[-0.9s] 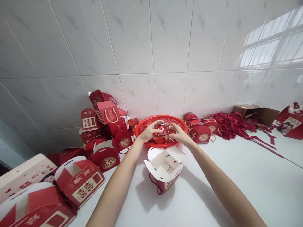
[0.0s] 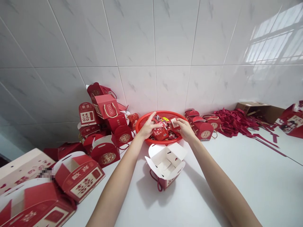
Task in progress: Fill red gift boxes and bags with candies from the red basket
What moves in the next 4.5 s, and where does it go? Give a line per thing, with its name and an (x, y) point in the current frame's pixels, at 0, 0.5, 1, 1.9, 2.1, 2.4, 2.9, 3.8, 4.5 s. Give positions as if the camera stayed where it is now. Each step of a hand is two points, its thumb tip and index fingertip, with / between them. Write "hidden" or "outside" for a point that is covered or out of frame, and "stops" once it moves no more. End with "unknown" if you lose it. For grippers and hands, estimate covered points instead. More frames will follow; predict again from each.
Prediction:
red and white candy packets: (174, 123) (173, 125) (167, 126) (181, 118) (181, 118) (178, 119) (177, 120) (176, 120) (180, 119)
left hand: (162, 126)/(155, 112) (163, 128)/(160, 113) (166, 126)/(163, 120) (163, 143)/(167, 142) (163, 144)/(167, 141) (164, 144)/(168, 141) (165, 144)/(168, 145) (168, 142)/(168, 144) (173, 124)/(173, 129)
right hand: (172, 121)/(173, 122) (171, 122)/(173, 123) (166, 123)/(168, 124) (181, 115)/(183, 117) (180, 115)/(183, 117) (180, 116)/(182, 117) (179, 116)/(180, 118) (179, 117)/(179, 118) (182, 116)/(183, 118)

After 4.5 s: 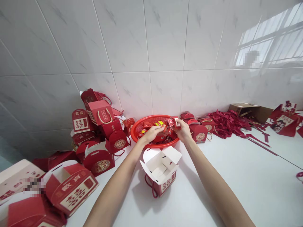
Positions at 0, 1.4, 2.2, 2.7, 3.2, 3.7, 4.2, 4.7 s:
red gift box with square cream label: (160, 172) (160, 172) (163, 176) (164, 176) (164, 179) (164, 178) (180, 162) (198, 134)
red and white candy packets: (174, 123) (158, 178) (158, 178) hidden hidden hidden hidden hidden
right hand: (176, 120)/(177, 122) (159, 153)/(158, 155) (173, 173)/(174, 163) (178, 192)/(168, 172) (163, 167)/(171, 164) (162, 169)/(164, 159) (181, 162)/(177, 145) (192, 133)/(205, 125)

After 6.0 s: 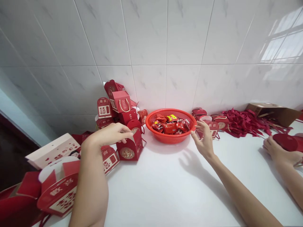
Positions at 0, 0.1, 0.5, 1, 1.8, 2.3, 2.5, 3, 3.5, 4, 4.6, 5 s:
red gift box with round gold emblem: (130, 146) (144, 162) (169, 160) (169, 158) (169, 162) (169, 158) (169, 156) stops
left hand: (136, 137)/(129, 141) (146, 140)/(138, 148) (167, 148)/(166, 153) (164, 154)/(164, 146) (162, 172)/(163, 154) (162, 164)/(163, 148) (165, 160)/(164, 143) (170, 132)/(168, 132) (168, 140)/(169, 140) (169, 138)/(170, 139) (169, 136)/(172, 137) (174, 128)/(175, 127)
right hand: (191, 131)/(196, 123) (187, 134)/(188, 128) (177, 152)/(175, 144) (177, 158)/(172, 145) (179, 174)/(170, 145) (178, 163)/(175, 142) (180, 160)/(182, 145) (189, 135)/(188, 139) (189, 135)/(189, 140) (187, 137)/(187, 141) (186, 137)/(185, 141) (188, 134)/(188, 140)

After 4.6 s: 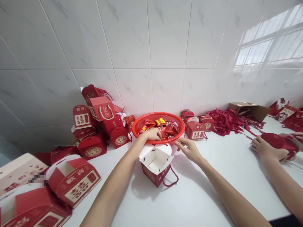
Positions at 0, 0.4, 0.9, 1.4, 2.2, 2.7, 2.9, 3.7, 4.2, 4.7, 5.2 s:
red and gold candy packets: hidden (164, 132) (163, 121) (164, 121) (165, 122) (167, 122) (167, 122) (162, 123) (166, 121) (163, 125) (164, 123)
left hand: (158, 142)/(161, 143) (162, 133)/(164, 132) (160, 122)/(159, 121) (158, 122)/(159, 120) (157, 122)/(155, 118) (156, 122)/(154, 116) (155, 121)/(153, 117) (156, 121)/(155, 117) (156, 120)/(154, 117) (157, 119)/(154, 116) (157, 119)/(156, 118)
right hand: (174, 142)/(174, 146) (175, 139)/(177, 145) (162, 121)/(165, 120) (164, 120)/(166, 121) unknown

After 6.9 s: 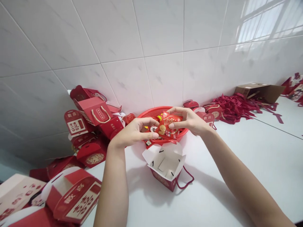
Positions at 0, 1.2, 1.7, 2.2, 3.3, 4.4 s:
red gift box with round gold emblem: (165, 166) (165, 166) (165, 172) (171, 181) (169, 181) (227, 123)
red and gold candy packets: (169, 125) (167, 166) (167, 166) hidden hidden hidden
left hand: (160, 137)/(161, 128) (154, 141)/(155, 139) (158, 153)/(154, 143) (169, 193)/(172, 161) (172, 174)/(164, 157) (168, 135)/(166, 136)
right hand: (169, 127)/(166, 116) (176, 150)/(168, 139) (175, 161)/(174, 142) (177, 166)/(178, 150) (176, 177)/(174, 171) (224, 122)/(228, 116)

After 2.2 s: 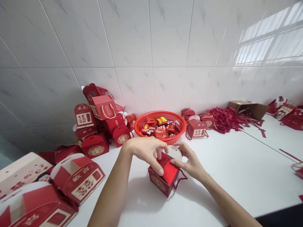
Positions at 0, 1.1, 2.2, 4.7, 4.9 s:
red gift box with round gold emblem: (164, 173) (162, 173) (217, 132) (208, 122) (206, 121)
left hand: (162, 177)/(167, 156) (166, 166)/(160, 153) (165, 135)/(163, 136) stops
right hand: (170, 160)/(172, 147) (169, 168)/(167, 164) (214, 130)/(218, 125) (207, 123)/(210, 119) (206, 124)/(206, 122)

